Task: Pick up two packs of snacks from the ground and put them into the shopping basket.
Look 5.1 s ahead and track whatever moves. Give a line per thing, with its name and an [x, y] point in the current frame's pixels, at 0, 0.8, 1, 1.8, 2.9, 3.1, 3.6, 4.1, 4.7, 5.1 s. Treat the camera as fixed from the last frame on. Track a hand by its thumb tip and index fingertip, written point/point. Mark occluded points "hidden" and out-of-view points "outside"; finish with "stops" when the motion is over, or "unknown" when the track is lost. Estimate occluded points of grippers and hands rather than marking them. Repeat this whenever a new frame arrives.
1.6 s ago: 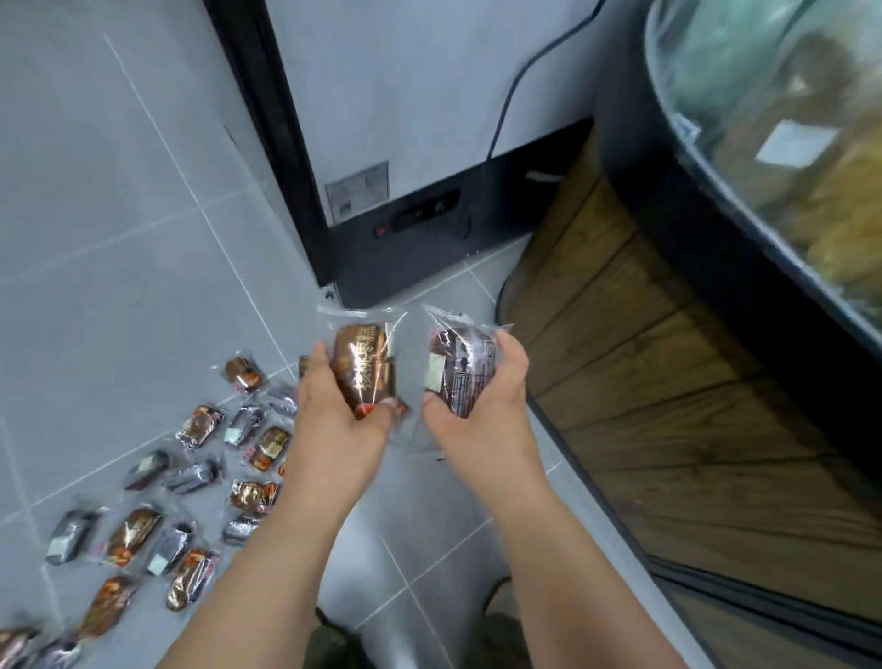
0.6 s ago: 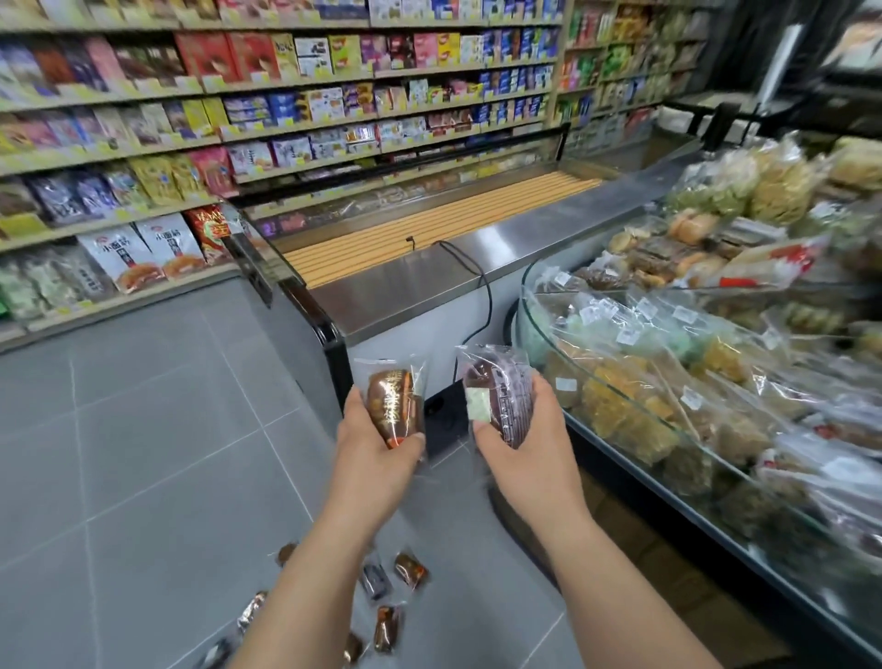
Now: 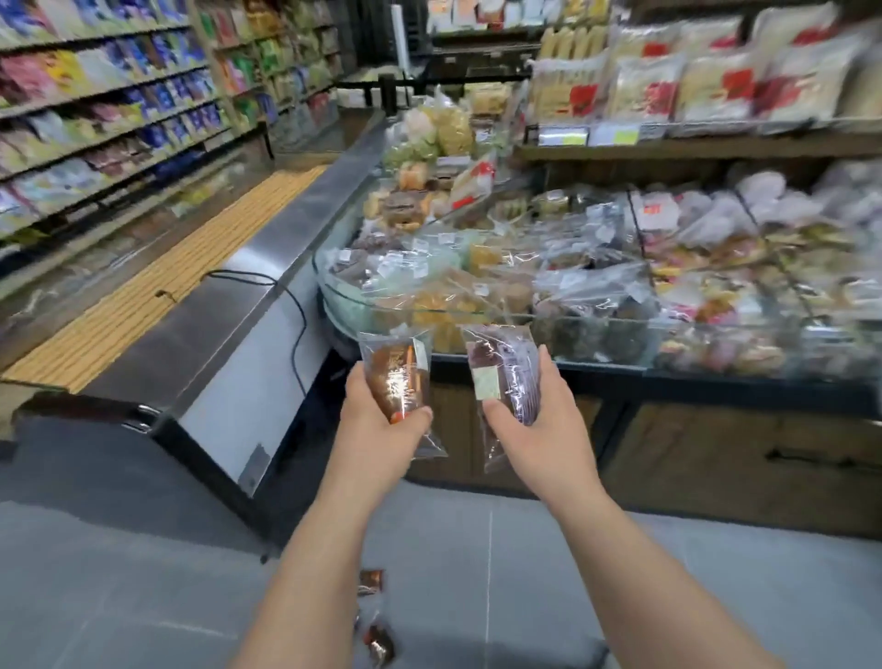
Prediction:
brown snack pack with orange print: [395, 378] outside outside outside outside outside outside outside outside outside
dark purple snack pack: [503, 375] outside outside outside outside outside outside outside stops
left hand: [424, 406]/[377, 355] outside outside outside outside outside outside outside outside outside
right hand: [481, 397]/[523, 341] outside outside outside outside outside outside outside outside outside

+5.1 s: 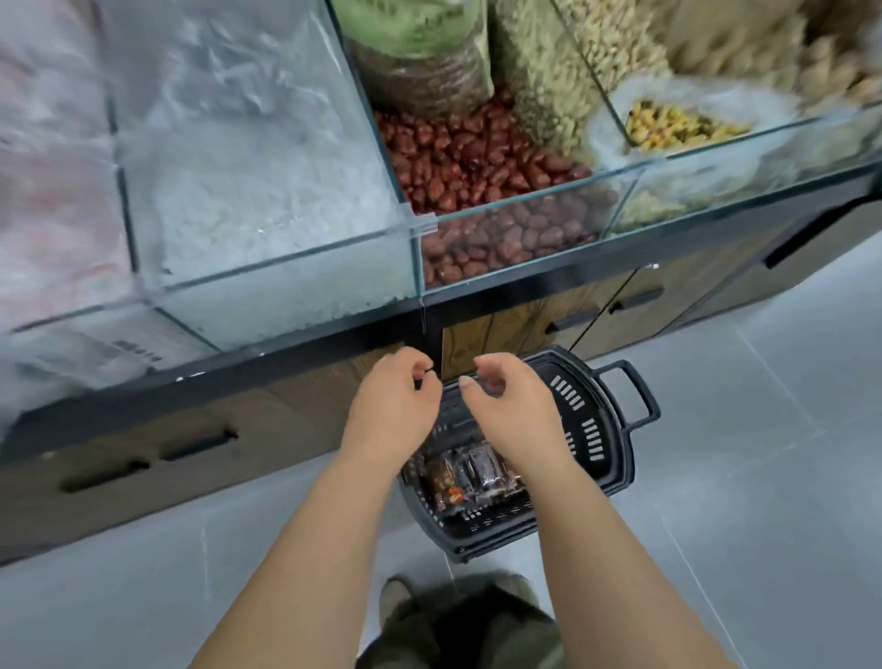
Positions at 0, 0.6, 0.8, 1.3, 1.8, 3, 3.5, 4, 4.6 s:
left hand: [427, 369]/[430, 359] [299, 400]/[321, 399] [114, 599]/[163, 580] unknown
right hand: [463, 376]/[471, 356] [461, 401]/[449, 352] [338, 490]/[328, 425] unknown

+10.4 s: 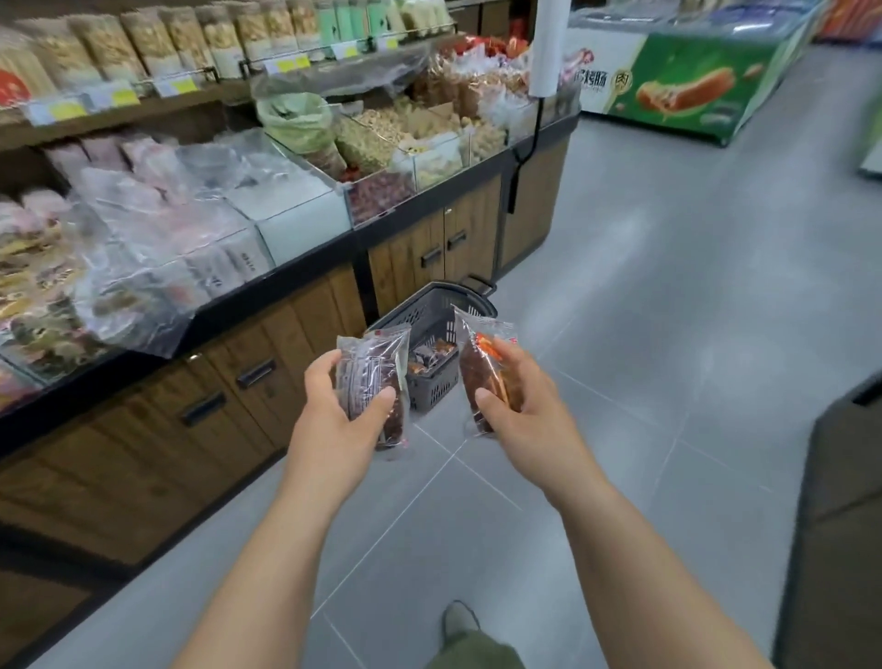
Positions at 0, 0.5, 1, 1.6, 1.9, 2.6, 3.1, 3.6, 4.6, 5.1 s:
dark purple snack pack: [373, 383] [430, 254] [459, 196] [428, 186] [410, 186] [410, 301] [421, 346] [429, 348] [429, 348] hidden
brown snack pack with orange print: [489, 372] [509, 251] [513, 185] [468, 181] [448, 180] [446, 301] [443, 343] [447, 346] [447, 346] hidden
left hand: [387, 384]/[338, 345] [441, 248]/[404, 230] [465, 189]/[435, 179] [435, 182]/[408, 177] [415, 180]/[389, 176] [418, 300]/[395, 305] [429, 346]/[410, 350] [408, 315]/[402, 318] [415, 109]/[410, 116] [428, 112]/[426, 117]
right hand: [471, 388]/[478, 331] [502, 251]/[505, 217] [517, 180]/[510, 157] [472, 177]/[462, 159] [449, 177]/[441, 161] [443, 294]/[439, 290] [442, 341]/[436, 336] [430, 315]/[424, 314] [433, 115]/[426, 114] [434, 103]/[428, 101]

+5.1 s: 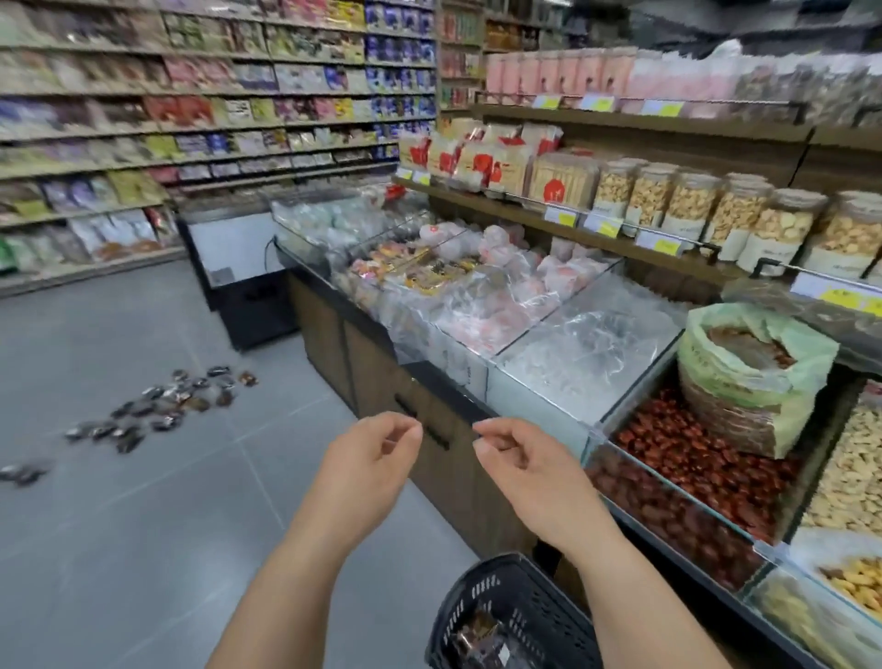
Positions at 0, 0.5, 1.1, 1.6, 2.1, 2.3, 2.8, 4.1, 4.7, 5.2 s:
left hand: [416, 424]/[427, 429] [42, 423]/[47, 433] outside outside outside outside outside outside [8, 430]/[5, 431] [32, 472]/[26, 468]
right hand: [477, 440]/[467, 425] [114, 429]/[103, 419] outside outside outside outside outside outside [58, 399]/[62, 394] [90, 430]/[88, 424]

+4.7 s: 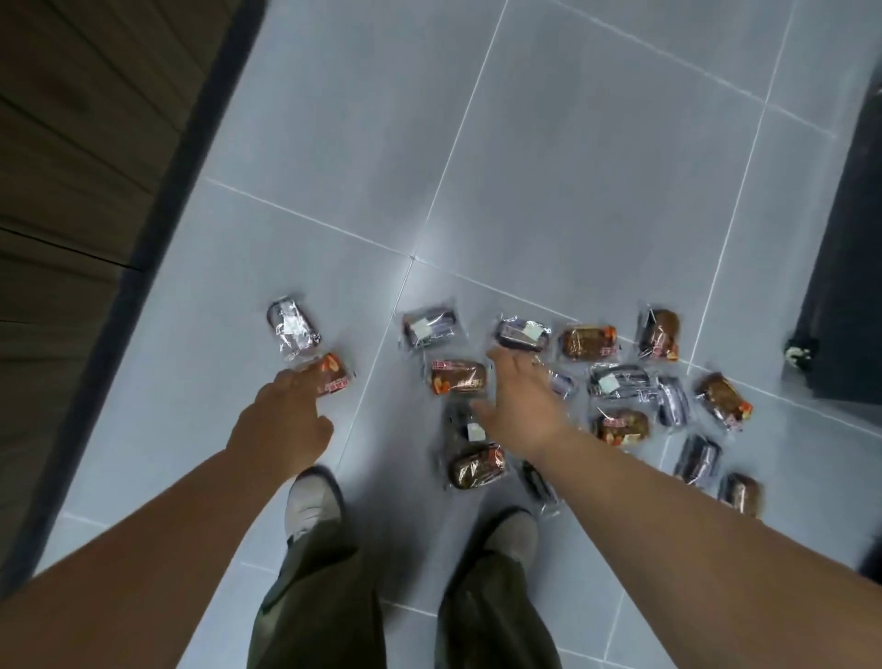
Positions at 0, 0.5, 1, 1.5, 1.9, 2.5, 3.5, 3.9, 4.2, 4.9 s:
brown snack pack with orange print: [325, 374] [325, 372] [334, 378] [319, 282] hidden hidden hidden hidden hidden hidden
brown snack pack with orange print: [458, 377] [451, 375] [444, 372] [521, 295] hidden hidden hidden hidden hidden hidden
left hand: [325, 416]/[324, 370] [326, 411]/[326, 363] [341, 397]/[328, 345] [370, 315]/[269, 235] unknown
right hand: [471, 401]/[489, 347] [457, 398]/[463, 348] [446, 383]/[455, 352] [484, 311]/[554, 261] unknown

